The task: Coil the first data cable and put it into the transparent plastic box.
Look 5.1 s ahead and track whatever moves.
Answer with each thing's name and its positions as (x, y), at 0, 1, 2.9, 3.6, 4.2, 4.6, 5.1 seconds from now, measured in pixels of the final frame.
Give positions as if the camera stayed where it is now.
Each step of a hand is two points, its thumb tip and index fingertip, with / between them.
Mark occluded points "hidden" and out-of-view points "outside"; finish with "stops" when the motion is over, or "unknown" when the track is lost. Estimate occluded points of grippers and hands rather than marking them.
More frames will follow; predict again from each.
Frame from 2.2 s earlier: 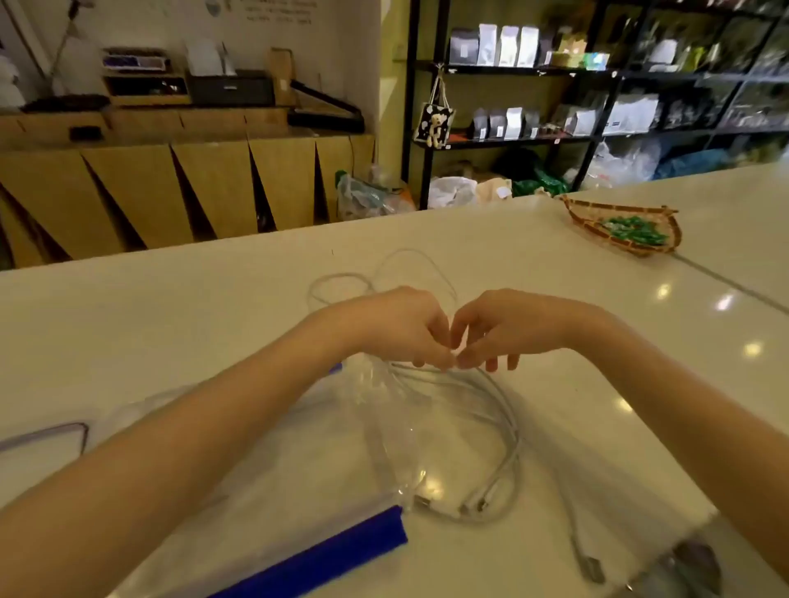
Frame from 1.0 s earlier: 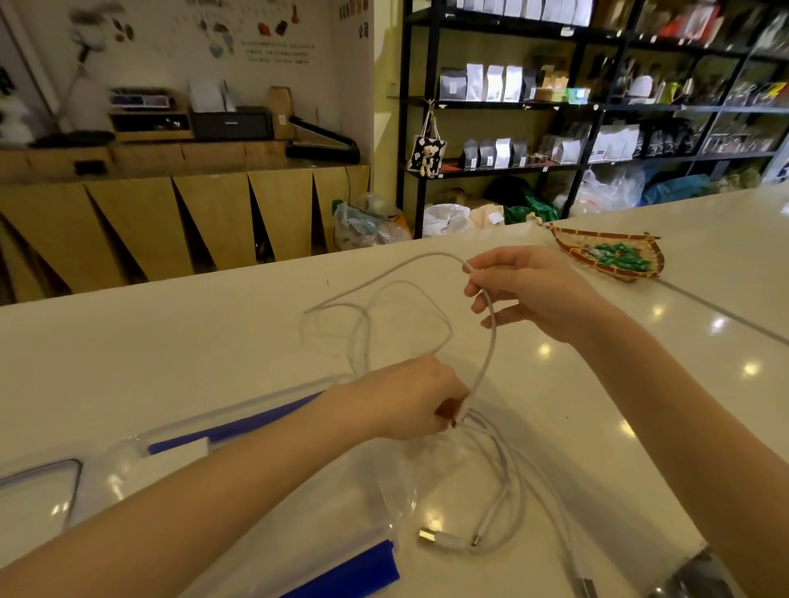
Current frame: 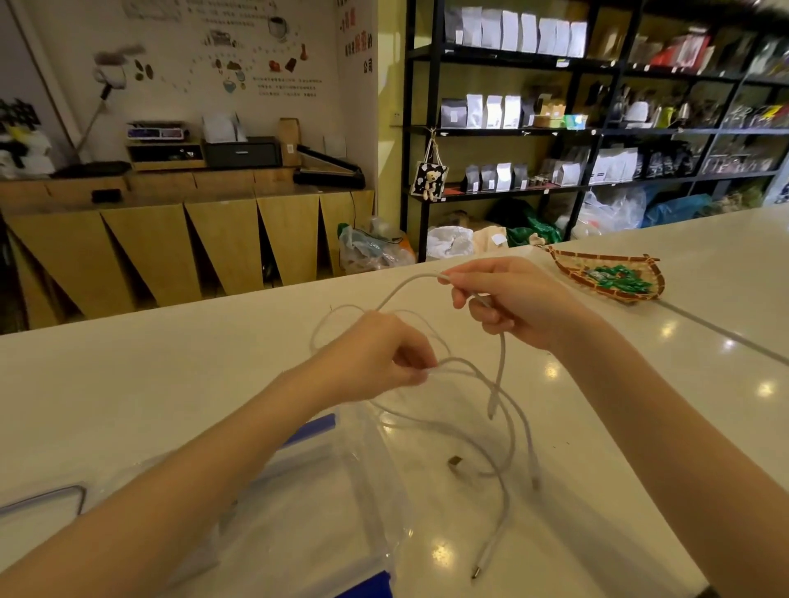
white data cable: (419, 277) (496, 334) (238, 279) (250, 307) (258, 311) (217, 269) (188, 327)
white data cable: (462, 367) (483, 420) (370, 423) stops
left hand: (429, 374)/(441, 365) (453, 349)/(469, 349) (207, 217)/(264, 197) (244, 235)/(279, 225) (286, 311)/(313, 337) (180, 223)/(206, 238) (159, 249)/(208, 264)
right hand: (447, 279)/(436, 287) (473, 319)/(460, 329) (267, 285)/(261, 306) (243, 324)/(254, 344) (272, 278)/(260, 271) (263, 278)/(237, 276) (221, 325)/(193, 330)

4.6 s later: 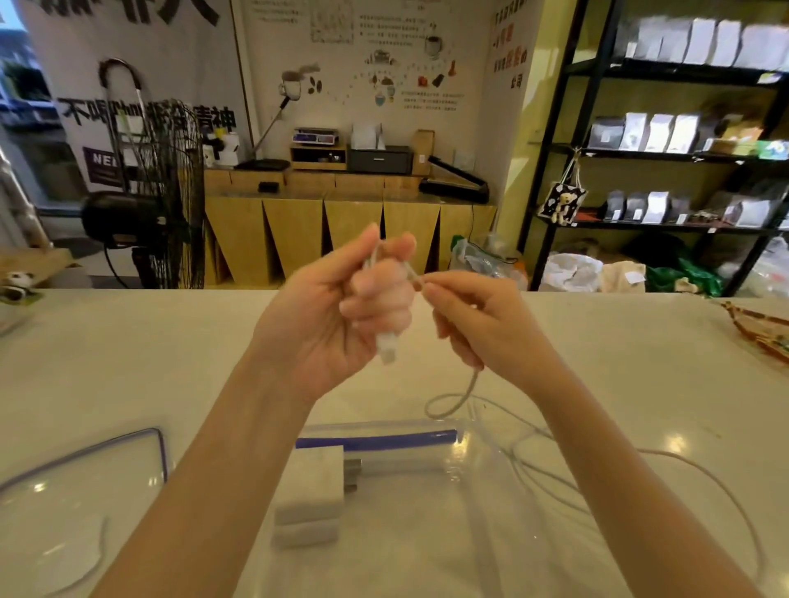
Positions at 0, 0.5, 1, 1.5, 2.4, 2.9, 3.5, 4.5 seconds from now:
white data cable: (401, 274) (366, 321) (411, 303) (400, 300) (422, 342) (354, 295) (403, 360) (373, 310)
left hand: (387, 229)/(419, 248) (352, 247)/(383, 265) (428, 283)/(440, 329) (414, 267)/(441, 287) (441, 285)/(455, 379) (341, 230)/(379, 252) (441, 309)/(440, 384) (360, 244)/(367, 259)
right hand: (429, 287)/(407, 281) (407, 329)/(380, 328) (478, 245)/(461, 238) (442, 275)/(428, 268) (468, 284)/(442, 295) (400, 344)/(372, 335) (425, 324)/(412, 310) (412, 330)/(387, 310)

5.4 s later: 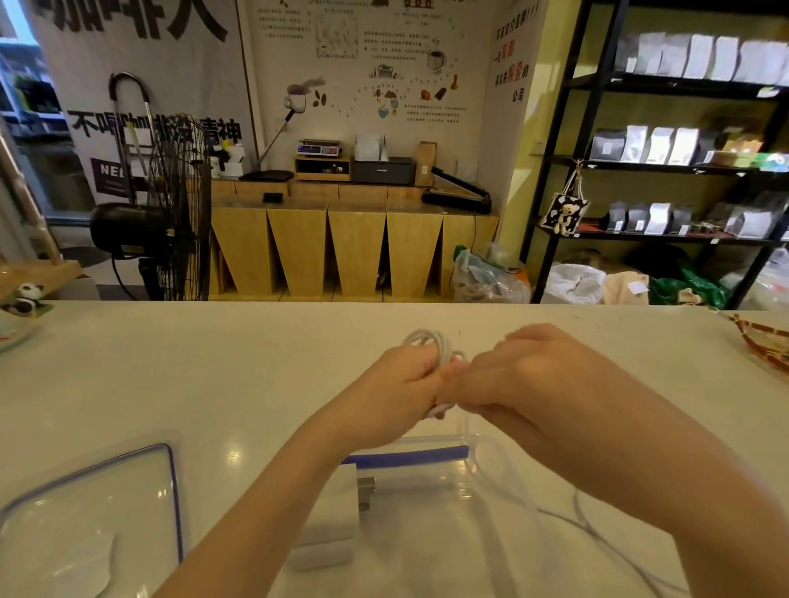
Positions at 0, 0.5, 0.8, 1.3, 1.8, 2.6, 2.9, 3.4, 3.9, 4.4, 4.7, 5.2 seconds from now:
white data cable: (432, 351) (434, 369) (419, 373) (456, 349) (441, 337) (426, 328) (432, 323) (420, 314) (422, 307) (435, 342) (432, 327) (435, 352)
left hand: (467, 360)/(471, 398) (422, 284)/(418, 369) (438, 316)/(424, 348) (445, 330)/(451, 332) (434, 311)/(433, 336) (408, 297)/(423, 334) (417, 299)/(437, 331) (395, 280)/(408, 325) (394, 280)/(412, 321) (413, 305)/(428, 345) (414, 297)/(418, 324) (435, 322)/(436, 354)
right hand: (431, 408)/(383, 391) (436, 304)/(395, 322) (437, 316)/(416, 347) (458, 299)/(445, 307) (457, 296)/(454, 333) (442, 310)/(432, 295) (452, 302)/(432, 287) (464, 277)/(448, 327) (447, 329)/(427, 333) (458, 301)/(429, 332) (464, 299)/(430, 343) (452, 343)/(437, 354)

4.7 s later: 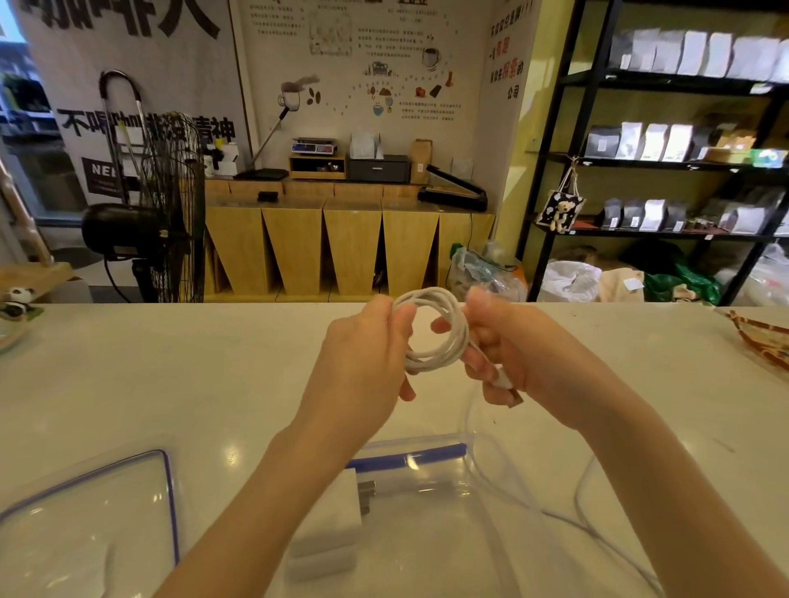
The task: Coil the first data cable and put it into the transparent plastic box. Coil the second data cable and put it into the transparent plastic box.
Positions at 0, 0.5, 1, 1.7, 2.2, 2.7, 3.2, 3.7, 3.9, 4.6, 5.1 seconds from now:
white data cable: (432, 330) (435, 355) (425, 354) (423, 350) (430, 328) (424, 318) (428, 368) (456, 495) (455, 499) (455, 506) (455, 510)
left hand: (412, 299)/(417, 326) (434, 325)/(436, 358) (428, 314)/(431, 342) (425, 308)/(428, 342) (426, 296)/(441, 312) (405, 288)/(420, 322) (424, 328)/(429, 369) (464, 465)/(452, 493) (449, 489)/(434, 503) (429, 487)/(427, 500) (678, 586)/(644, 537)
right hand: (464, 302)/(429, 345) (452, 347)/(436, 357) (474, 316)/(472, 351) (447, 328)/(434, 331) (434, 308)/(454, 294) (446, 312)/(407, 310) (459, 346)/(435, 367) (477, 476)/(482, 482) (475, 475)/(482, 484) (478, 447)/(464, 457) (585, 457)/(579, 465)

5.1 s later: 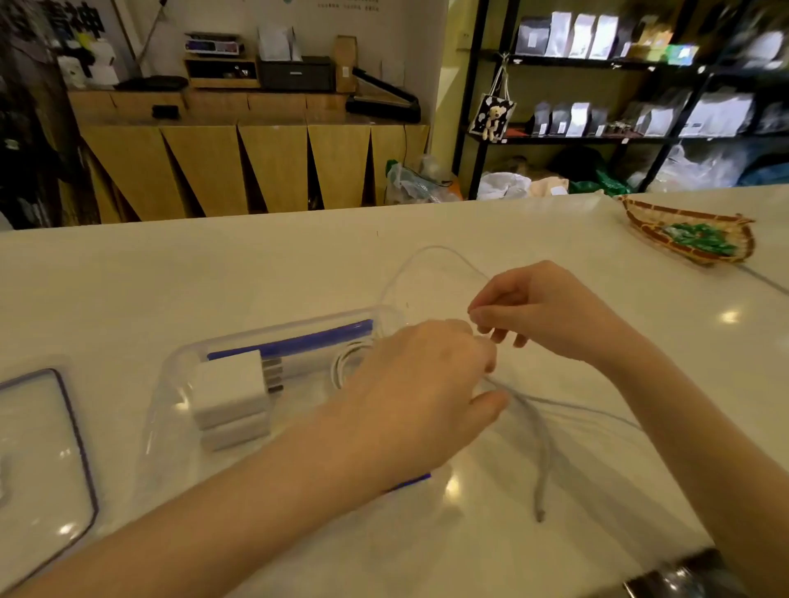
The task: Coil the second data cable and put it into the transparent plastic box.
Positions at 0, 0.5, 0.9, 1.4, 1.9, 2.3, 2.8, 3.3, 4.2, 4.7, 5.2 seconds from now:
white data cable: (518, 395) (506, 384) (510, 367) (501, 216) (363, 212) (232, 135) (282, 183) (266, 175) (229, 161) (300, 227) (270, 123)
left hand: (520, 380)/(505, 356) (576, 444)/(547, 447) (548, 435)/(543, 448) (515, 284)/(549, 249) (374, 218)/(396, 186) (257, 118)/(252, 65) (308, 166)/(330, 150) (311, 170)/(324, 225) (245, 118)/(281, 97) (343, 208)/(336, 282) (243, 108)/(255, 113)
right hand: (471, 311)/(466, 318) (530, 396)/(521, 393) (524, 380)/(520, 382) (494, 207)/(489, 208) (370, 214)/(345, 203) (278, 223)/(263, 236) (315, 267)/(293, 277) (323, 174)/(312, 152) (279, 264)/(272, 255) (337, 221)/(340, 221) (330, 168)/(298, 199)

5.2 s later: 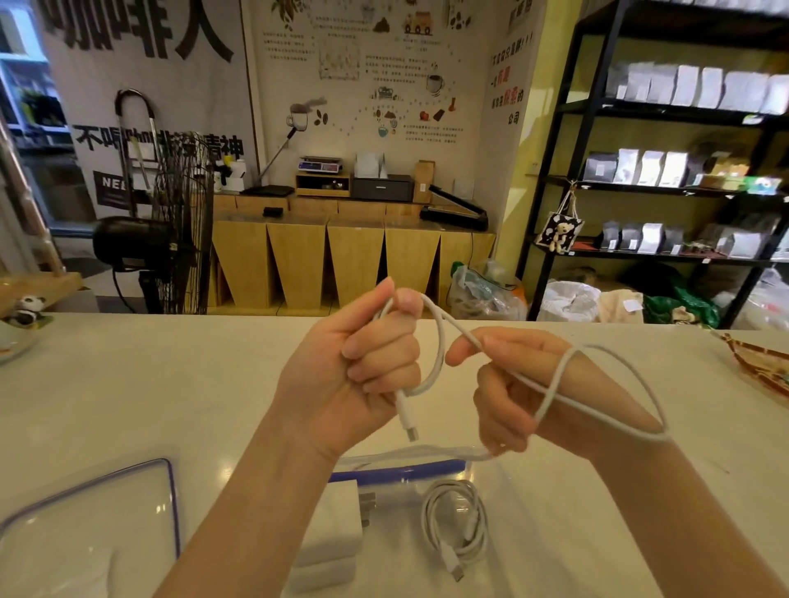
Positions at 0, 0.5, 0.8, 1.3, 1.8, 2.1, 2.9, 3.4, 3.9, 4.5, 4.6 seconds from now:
white data cable: (450, 327) (431, 313) (404, 305) (367, 304) (374, 301) (373, 337) (435, 369) (372, 343) (341, 288) (420, 355) (399, 330)
left hand: (403, 284)/(424, 303) (353, 278)/(363, 297) (290, 277)/(299, 288) (332, 270)/(344, 313) (356, 257)/(408, 283) (352, 268)/(404, 271) (448, 320)/(464, 401) (324, 264)/(357, 265) (365, 278)/(390, 285) (425, 302)/(421, 358) (386, 268)/(388, 304)
right hand: (472, 342)/(441, 365) (524, 301)/(490, 331) (515, 311)/(512, 311) (556, 321)/(555, 326) (430, 354)/(403, 366) (399, 402)/(377, 375) (474, 323)/(454, 305) (412, 383)/(393, 350) (400, 425)/(391, 409) (468, 329)/(456, 315) (463, 327)/(443, 315)

